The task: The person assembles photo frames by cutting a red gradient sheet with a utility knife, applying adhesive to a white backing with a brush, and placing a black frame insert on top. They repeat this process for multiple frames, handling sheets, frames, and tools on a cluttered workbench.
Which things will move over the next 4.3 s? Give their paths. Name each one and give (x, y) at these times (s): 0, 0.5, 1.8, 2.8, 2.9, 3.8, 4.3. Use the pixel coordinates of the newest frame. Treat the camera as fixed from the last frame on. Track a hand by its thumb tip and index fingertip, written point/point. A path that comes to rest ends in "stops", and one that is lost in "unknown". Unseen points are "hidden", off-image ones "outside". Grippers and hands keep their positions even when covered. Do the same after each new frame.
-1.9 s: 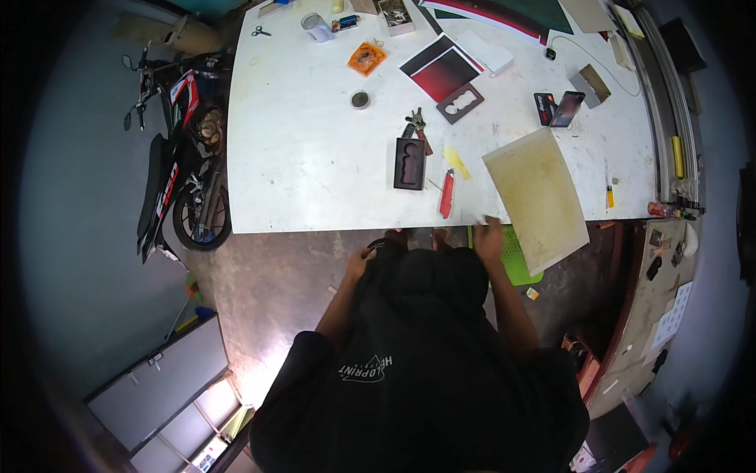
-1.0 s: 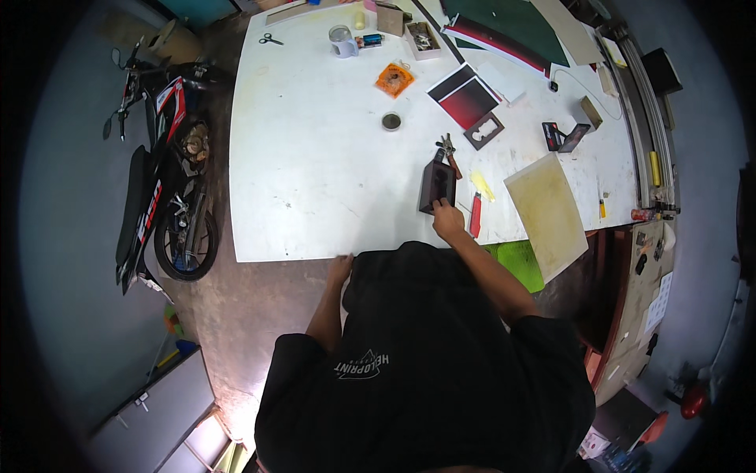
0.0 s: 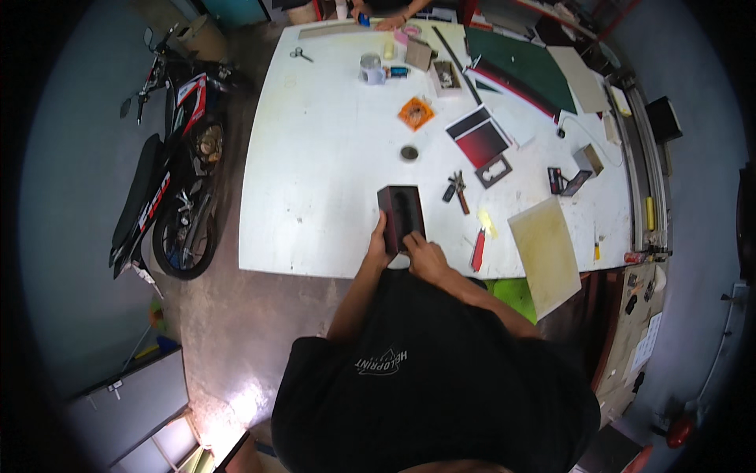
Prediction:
dark red open box: (400, 219) (408, 215) (409, 235) (412, 241) (411, 243) (390, 225) (390, 223)
black foam cutout insert: (405, 216) (410, 213) (414, 237) (417, 242) (416, 243) (430, 232) (445, 228)
left hand: (377, 211)/(402, 210) (388, 208)/(411, 209) (396, 223)/(414, 233) (399, 229)/(416, 239) (399, 230)/(416, 239) (369, 216)/(391, 216) (365, 216)/(401, 217)
right hand: (406, 254)/(408, 244) (409, 249)/(411, 238) (405, 267)/(407, 261) (406, 273)/(412, 264) (405, 273)/(411, 263) (443, 264)/(448, 256) (447, 257)/(451, 248)

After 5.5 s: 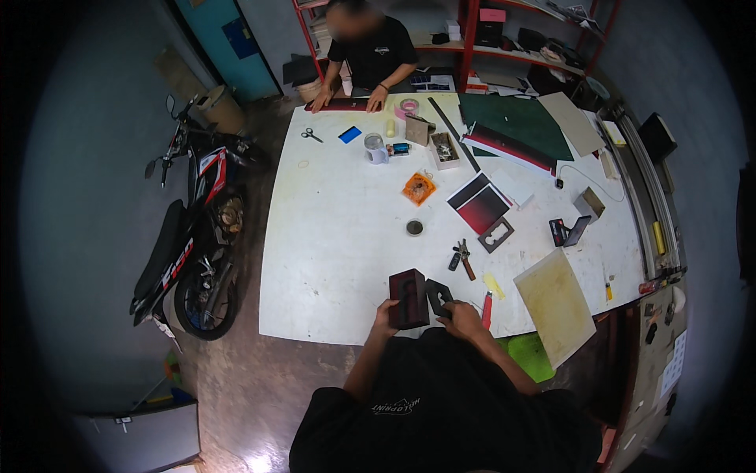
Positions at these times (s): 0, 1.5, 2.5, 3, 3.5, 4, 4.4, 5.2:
dark red open box: (408, 299) (410, 305) (424, 302) (424, 304) (429, 309) stops
black foam cutout insert: (439, 299) (438, 304) (430, 283) stops
black foam cutout insert: (409, 300) (407, 305) (424, 299) (421, 302) (424, 308) stops
left hand: (396, 299)/(409, 293) (405, 302)/(410, 301) (416, 294)/(411, 294) (421, 298)/(407, 296) (424, 303)/(410, 299) stops
right hand: (440, 320)/(445, 309) (438, 323)/(444, 313) (417, 333)/(421, 317) (419, 338)/(424, 327) (417, 343)/(421, 331) (417, 345)/(422, 334) stops

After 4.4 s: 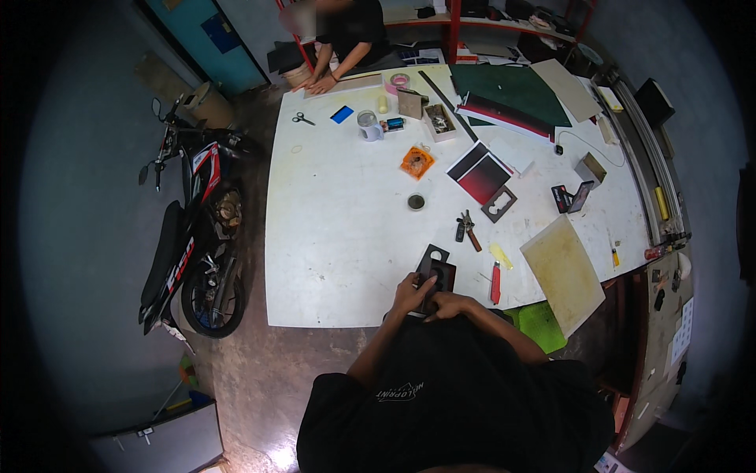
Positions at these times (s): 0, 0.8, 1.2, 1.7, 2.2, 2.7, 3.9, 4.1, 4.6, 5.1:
dark red open box: (438, 285) (437, 285) (436, 286) (435, 286) (434, 287) (433, 286) (370, 283) (365, 284) stops
black foam cutout insert: (433, 284) (433, 284) (432, 284) (431, 285) (429, 285) (429, 285) (461, 273) stops
left hand: (434, 279)/(421, 278) (433, 279)/(421, 278) (433, 278)/(420, 279) (431, 276)/(418, 278) (428, 274)/(418, 279) (425, 274)/(417, 280) (358, 274)/(359, 282) (353, 276)/(354, 282) (389, 274)/(381, 269) (423, 273)/(414, 266)
right hand: (427, 323)/(433, 313) (425, 322)/(437, 310) (425, 322)/(440, 313) (424, 321)/(444, 313) (422, 321)/(444, 313) (422, 321)/(439, 308) (458, 303)/(464, 294) (461, 307)/(466, 298) (496, 331)/(500, 335) (503, 368)/(501, 371)

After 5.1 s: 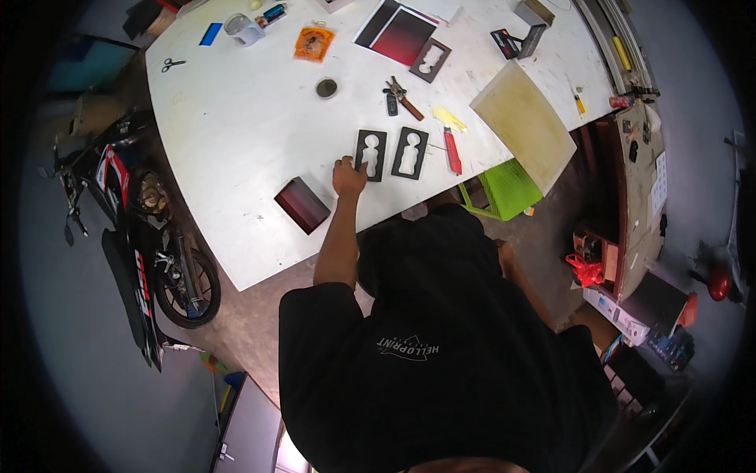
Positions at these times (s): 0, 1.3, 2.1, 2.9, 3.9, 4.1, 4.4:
black foam cutout insert: (370, 155) (478, 229) (507, 123) stops
red gradient sheet with white back: (403, 35) (403, 35) (403, 35) (402, 37) (569, 183) (573, 180) (577, 168)
left hand: (367, 164)/(353, 160) (466, 230)/(450, 228) (438, 95)/(430, 97) (387, 62)/(383, 68) (553, 211)/(552, 203) (560, 205)/(553, 199) (562, 193)/(553, 191)
right hand: (489, 243)/(488, 244) (512, 296)/(509, 297) (534, 285)/(532, 286) (566, 266)/(562, 271) (568, 182)/(559, 181) (571, 185)/(564, 180) (577, 178)/(571, 172)

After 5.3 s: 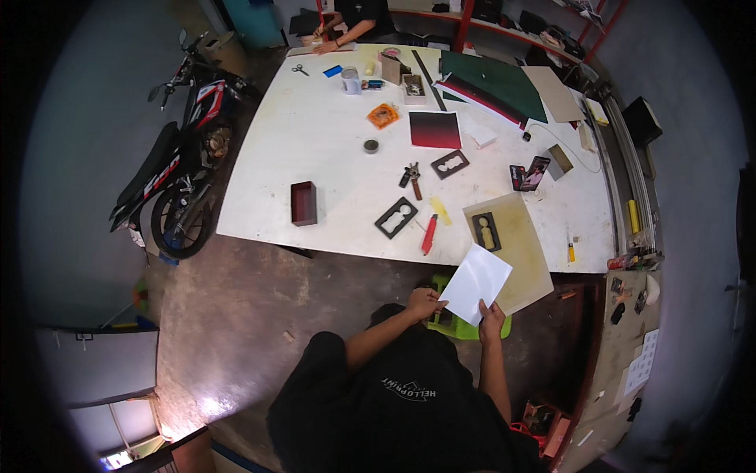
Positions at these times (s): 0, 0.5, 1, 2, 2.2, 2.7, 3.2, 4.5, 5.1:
black foam cutout insert: (486, 232) (486, 232) (486, 232) (486, 232) (486, 232) (499, 248) (402, 288) hidden hidden
red gradient sheet with white back: (475, 284) (412, 334) (341, 325) (272, 296) (290, 275) (313, 275) (261, 346) (159, 233) (166, 170)
large yellowish glue-stained board: (510, 248) (510, 248) (510, 248) (510, 248) (512, 256) (551, 276) (507, 188) (289, 154) (296, 152)
left hand: (446, 301)/(441, 301) (379, 332)/(379, 329) (318, 300)/(318, 300) (264, 290)/(255, 291) (283, 276)/(275, 280) (296, 276)/(289, 278) (255, 351)/(249, 354) (165, 248)/(166, 249) (169, 160)/(172, 161)
right hand: (480, 302)/(481, 296) (413, 348)/(414, 344) (333, 339)/(336, 338) (509, 305)/(510, 315) (513, 308)/(513, 313) (563, 308)/(564, 314) (484, 256)/(492, 260) (262, 185)/(272, 186) (188, 178)/(190, 180)

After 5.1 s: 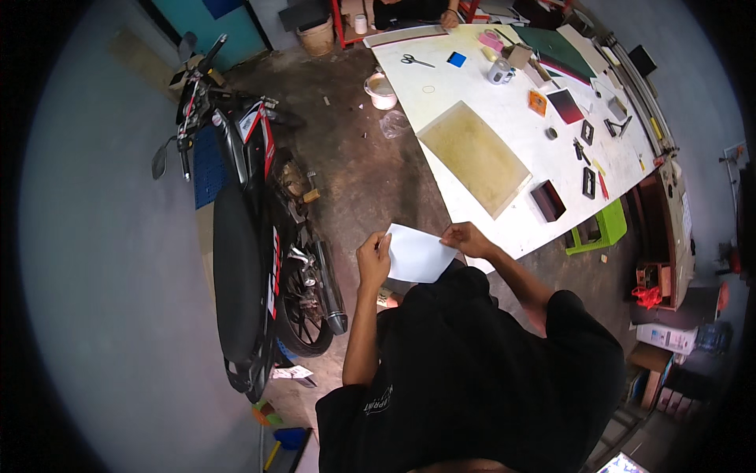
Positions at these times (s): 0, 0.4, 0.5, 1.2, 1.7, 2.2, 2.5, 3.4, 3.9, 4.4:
red gradient sheet with white back: (418, 254) (445, 161) (454, 156) (470, 151) hidden hidden hidden hidden hidden hidden
glue brush: hidden hidden hidden hidden (388, 71) (388, 71) (397, 75) (383, 90) (388, 89) (386, 72)
left hand: (389, 237)/(388, 236) (360, 193)/(355, 189) (337, 217)/(334, 216) (312, 182)/(310, 191) (306, 139)/(305, 153) (312, 157)/(294, 163) (304, 139)/(283, 149) (302, 139)/(280, 144) (306, 138)/(286, 147) (308, 144)/(286, 155)
right hand: (443, 243)/(445, 243) (471, 170)/(473, 169) (481, 163)/(484, 162) (402, 151)/(409, 151) (353, 108)/(362, 109) (385, 98)/(394, 95) (406, 91)/(410, 89) (397, 97)/(399, 95) (402, 99)/(405, 102) (400, 82)/(402, 82)

